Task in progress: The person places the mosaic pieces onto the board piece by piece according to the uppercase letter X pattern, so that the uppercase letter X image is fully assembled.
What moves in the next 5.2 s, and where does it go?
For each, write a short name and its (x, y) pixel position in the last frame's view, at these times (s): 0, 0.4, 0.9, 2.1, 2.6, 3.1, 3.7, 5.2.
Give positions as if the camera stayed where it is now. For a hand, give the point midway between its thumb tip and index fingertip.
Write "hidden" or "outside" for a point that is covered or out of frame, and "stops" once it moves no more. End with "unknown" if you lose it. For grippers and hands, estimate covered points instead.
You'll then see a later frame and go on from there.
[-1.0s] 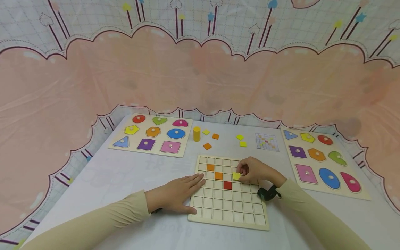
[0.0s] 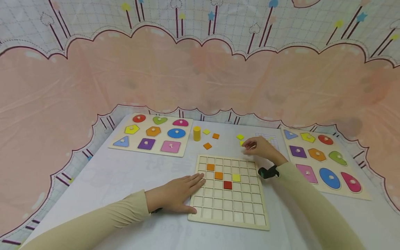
yellow square tile: (242, 143) (243, 144) (241, 147) (244, 163) (244, 168) stops
right hand: (239, 150) (241, 144) (237, 148) (241, 165) (241, 170) (241, 171) (241, 171) (231, 140)

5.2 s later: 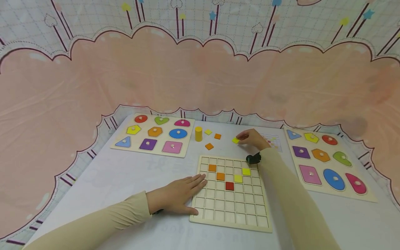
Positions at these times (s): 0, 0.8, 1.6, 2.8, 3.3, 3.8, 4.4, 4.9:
yellow square tile: (236, 140) (234, 143) (230, 167) (220, 193) stops
right hand: (233, 140) (231, 144) (227, 169) (218, 194) (218, 194) (219, 188) (223, 158) (219, 139)

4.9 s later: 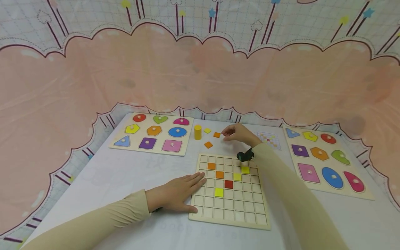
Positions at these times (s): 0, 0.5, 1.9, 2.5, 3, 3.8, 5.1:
orange square tile: (217, 135) (217, 135) (220, 138) (222, 147) (226, 164) (237, 191) (238, 195)
right hand: (219, 137) (215, 134) (217, 139) (218, 148) (223, 165) (234, 192) (233, 177)

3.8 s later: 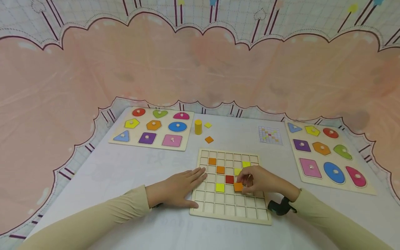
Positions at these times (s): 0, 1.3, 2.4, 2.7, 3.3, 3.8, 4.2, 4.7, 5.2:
orange square tile: (209, 140) (209, 140) (209, 140) (209, 140) (210, 140) (220, 146) (237, 163) (247, 184) (250, 199)
right hand: (235, 188) (234, 173) (207, 137) (206, 139) (207, 140) (218, 148) (235, 165) (244, 186) (247, 200)

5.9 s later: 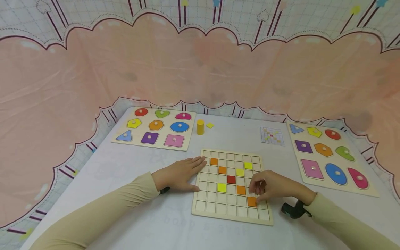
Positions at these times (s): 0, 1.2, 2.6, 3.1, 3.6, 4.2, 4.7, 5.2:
yellow square tile: (210, 125) (210, 125) (216, 135) (217, 133) (221, 149) (216, 188) (212, 197) (211, 196)
right hand: (248, 196) (209, 122) (213, 136) (214, 135) (219, 151) (213, 189) (209, 197) (208, 196)

